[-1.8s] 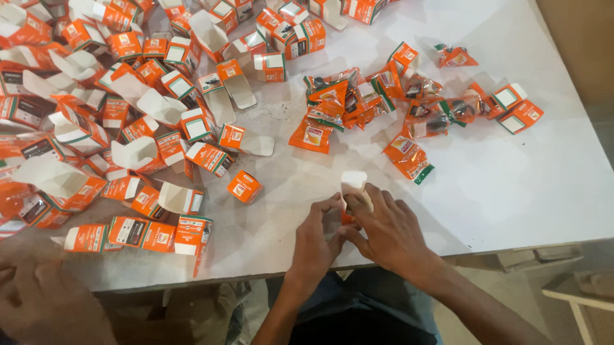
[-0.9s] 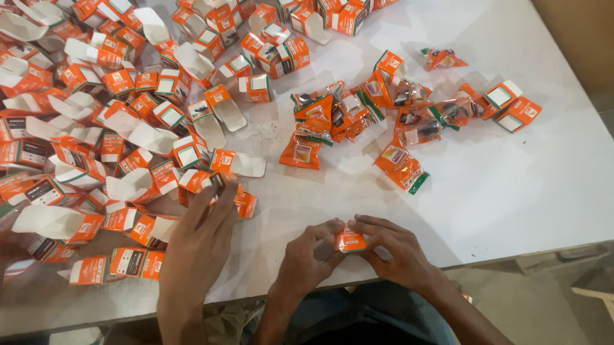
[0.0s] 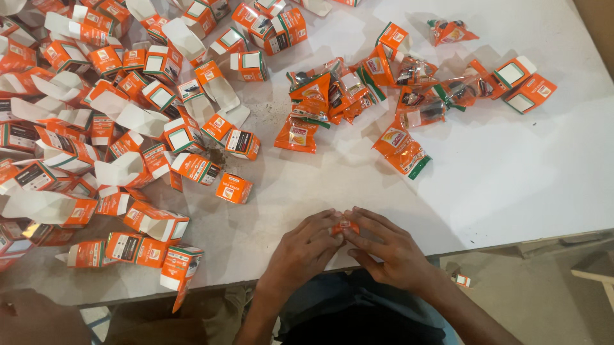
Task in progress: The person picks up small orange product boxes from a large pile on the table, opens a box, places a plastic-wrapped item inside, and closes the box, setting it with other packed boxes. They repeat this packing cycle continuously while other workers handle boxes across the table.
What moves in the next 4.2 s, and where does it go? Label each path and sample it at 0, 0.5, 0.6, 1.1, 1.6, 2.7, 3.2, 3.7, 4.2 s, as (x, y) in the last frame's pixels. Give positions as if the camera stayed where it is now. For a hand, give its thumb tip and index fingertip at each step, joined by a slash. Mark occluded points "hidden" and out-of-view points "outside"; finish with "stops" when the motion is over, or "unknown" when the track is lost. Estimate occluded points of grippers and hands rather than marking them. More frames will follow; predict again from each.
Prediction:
small orange box: (345, 226) (410, 157) stops
small orange box: (219, 127) (225, 119) (227, 117) (233, 109) (355, 223) (357, 216) (361, 220) (355, 213) (356, 227)
orange plastic-wrapped item: (297, 134) (297, 134) (288, 129) (384, 169) (399, 229) (354, 219) (360, 224) hidden hidden
orange plastic-wrapped item: (310, 98) (310, 98) (309, 93) (334, 143) stops
left hand: (339, 243)/(339, 237) (235, 108)/(210, 102) (238, 121)/(212, 112) (264, 126)/(235, 92) (377, 243)/(358, 204) (377, 235)/(358, 196) (365, 233)/(347, 205) (348, 235)/(350, 215) (347, 236)/(350, 220)
right hand: (352, 250)/(345, 232) (324, 170)/(305, 145) (308, 149)/(284, 127) (403, 166)/(403, 159) (414, 248)/(410, 221) (365, 223)/(365, 209) (356, 248)/(361, 211) (366, 236)/(355, 213) (366, 238)/(360, 213)

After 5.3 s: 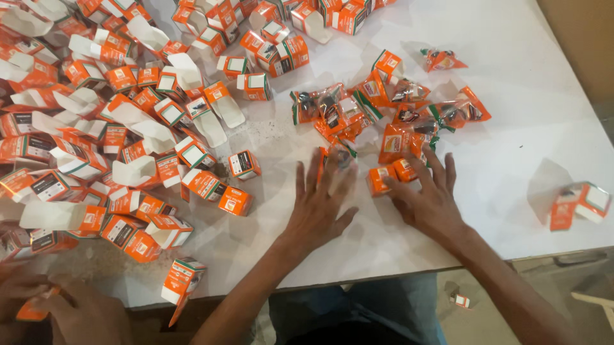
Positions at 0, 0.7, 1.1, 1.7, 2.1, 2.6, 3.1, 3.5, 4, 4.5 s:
small orange box: (405, 170) (398, 143) (398, 101) stops
small orange box: (382, 179) (384, 126) (390, 69) stops
small orange box: (219, 97) (219, 97) (219, 97) (267, 134) (300, 159) (346, 232) (344, 220) (353, 228) (358, 227) (353, 219)
orange plastic-wrapped item: (460, 110) (460, 110) (463, 108) (399, 229) (414, 216) (378, 215) (377, 227) (364, 224) (360, 228) (354, 220)
orange plastic-wrapped item: (338, 156) (316, 105) (312, 90) stops
left hand: (354, 211)/(350, 167) (391, 177)/(360, 112) (391, 126)/(366, 66) (213, 110)/(222, 76) (296, 149)/(291, 128) (350, 249)/(344, 200) (351, 238)/(342, 205) (354, 247)/(349, 212) (354, 247)/(343, 212) (354, 240)/(346, 204)
right hand: (393, 197)/(385, 179) (590, 215)/outside (434, 156)/(476, 112) (401, 221)/(403, 219) (423, 208)/(423, 187) (385, 219)/(397, 194) (385, 231)/(393, 217) (368, 263)/(356, 220) (370, 240)/(360, 214) (361, 233)/(359, 220)

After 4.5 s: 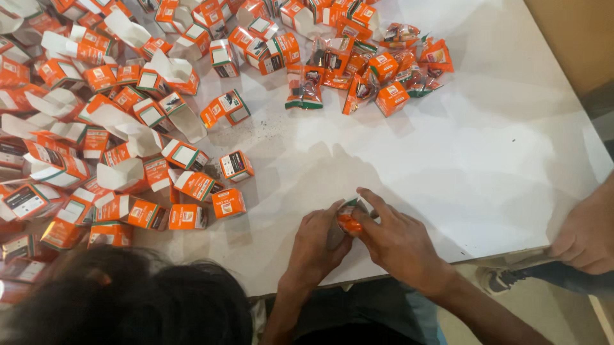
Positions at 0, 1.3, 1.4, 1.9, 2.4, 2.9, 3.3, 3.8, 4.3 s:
small orange box: (349, 218) (348, 212) (347, 210) (353, 221) (349, 209) (350, 215) (353, 217) (453, 97) (453, 97)
small orange box: hidden (207, 118) (207, 118) (207, 118) (207, 118) (207, 118) (207, 118) (199, 111) (258, 130)
orange plastic-wrapped item: (304, 87) (304, 87) (304, 87) (304, 87) (304, 87) (304, 87) (304, 87) (304, 87) (327, 171)
left hand: (350, 240)/(341, 203) (345, 234)/(345, 206) (341, 231)/(347, 206) (341, 234)/(347, 215) (346, 229)/(346, 220) (349, 237)/(347, 228) (352, 247)/(353, 232) (191, 121)/(210, 90) (260, 148)/(255, 109)
right hand: (357, 232)/(355, 219) (353, 234)/(348, 208) (353, 230)/(348, 207) (360, 235)/(357, 218) (357, 228)/(355, 218) (360, 232)/(358, 222) (363, 243)/(358, 230) (358, 157)/(354, 131) (314, 193)/(314, 184)

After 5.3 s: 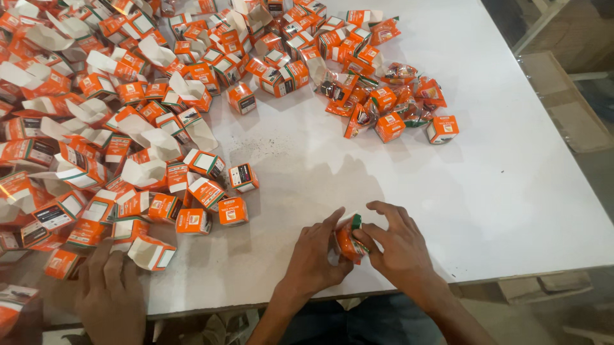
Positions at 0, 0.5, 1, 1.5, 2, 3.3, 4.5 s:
small orange box: (345, 242) (351, 251) (347, 244) (348, 232) (351, 231) (349, 235) (446, 123)
small orange box: (241, 98) (241, 98) (241, 98) (241, 98) (241, 98) (241, 98) (242, 84)
orange plastic-wrapped item: (360, 119) (360, 119) (360, 119) (360, 119) (360, 119) (360, 119) (355, 195)
left hand: (348, 260)/(341, 207) (352, 268)/(341, 214) (351, 265)/(340, 213) (349, 249)/(331, 221) (343, 250)/(344, 221) (348, 256)/(350, 241) (257, 82)/(221, 83)
right hand: (359, 237)/(361, 229) (353, 256)/(356, 243) (351, 256)/(349, 240) (347, 250)/(342, 225) (360, 251)/(358, 224) (362, 251)/(355, 240) (352, 219)/(339, 200)

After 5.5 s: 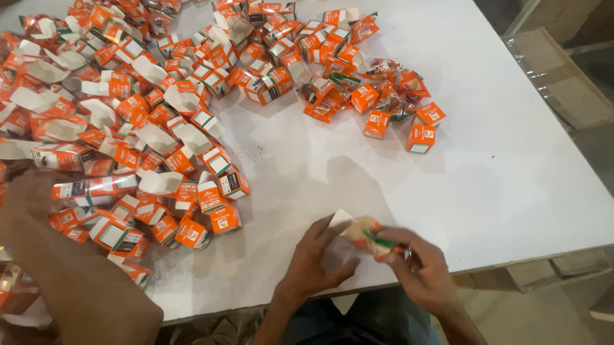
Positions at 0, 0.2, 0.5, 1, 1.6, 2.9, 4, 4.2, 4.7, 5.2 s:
small orange box: (353, 233) (360, 235) (357, 237) (353, 239) (353, 234) (330, 228) (337, 226) (335, 225) (339, 217) (368, 182)
orange plastic-wrapped item: (386, 243) (395, 238) (397, 243) (372, 246) (354, 237) hidden hidden hidden hidden hidden
left hand: (353, 256)/(344, 220) (372, 252)/(349, 209) (377, 249)/(332, 208) (354, 255)/(334, 199) (360, 256)/(350, 205) (331, 225)/(324, 211) (334, 242)/(329, 231) (332, 241)/(336, 229) (332, 239)/(330, 228) (329, 237)/(323, 204)
right hand: (388, 253)/(380, 236) (405, 225)/(390, 219) (412, 235)/(400, 223) (371, 259)/(380, 227) (371, 246)/(366, 238) (334, 249)/(337, 220) (350, 244)/(348, 218) (351, 247)/(340, 223) (343, 238)/(335, 226) (364, 202)/(362, 187)

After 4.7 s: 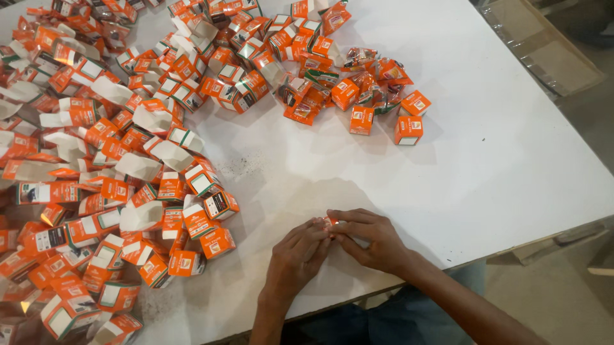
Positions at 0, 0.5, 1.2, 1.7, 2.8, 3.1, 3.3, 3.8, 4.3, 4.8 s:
small orange box: (331, 224) (357, 182) (384, 142) stops
small orange box: (249, 89) (249, 89) (241, 88) (285, 188) (341, 240) (345, 246) (348, 243) (354, 250) (347, 246) (350, 241)
orange plastic-wrapped item: (304, 107) (304, 107) (301, 181) (343, 213) (380, 248) (355, 244) (355, 242) (353, 250) (345, 244) (350, 243)
left hand: (328, 242)/(325, 233) (325, 241)/(315, 209) (255, 112)/(233, 86) (270, 180)/(272, 149) (358, 254)/(334, 220) (364, 260)/(344, 223) (367, 260)/(347, 225) (367, 265)/(351, 227) (360, 262)/(345, 226) (348, 261)/(336, 233)
right hand: (339, 240)/(330, 229) (356, 200)/(352, 185) (318, 192)/(315, 182) (346, 228)/(341, 197) (381, 270)/(389, 217) (370, 250)/(364, 228) (382, 245)/(371, 229) (372, 261)/(357, 244) (355, 269)/(351, 239) (361, 259)/(362, 224)

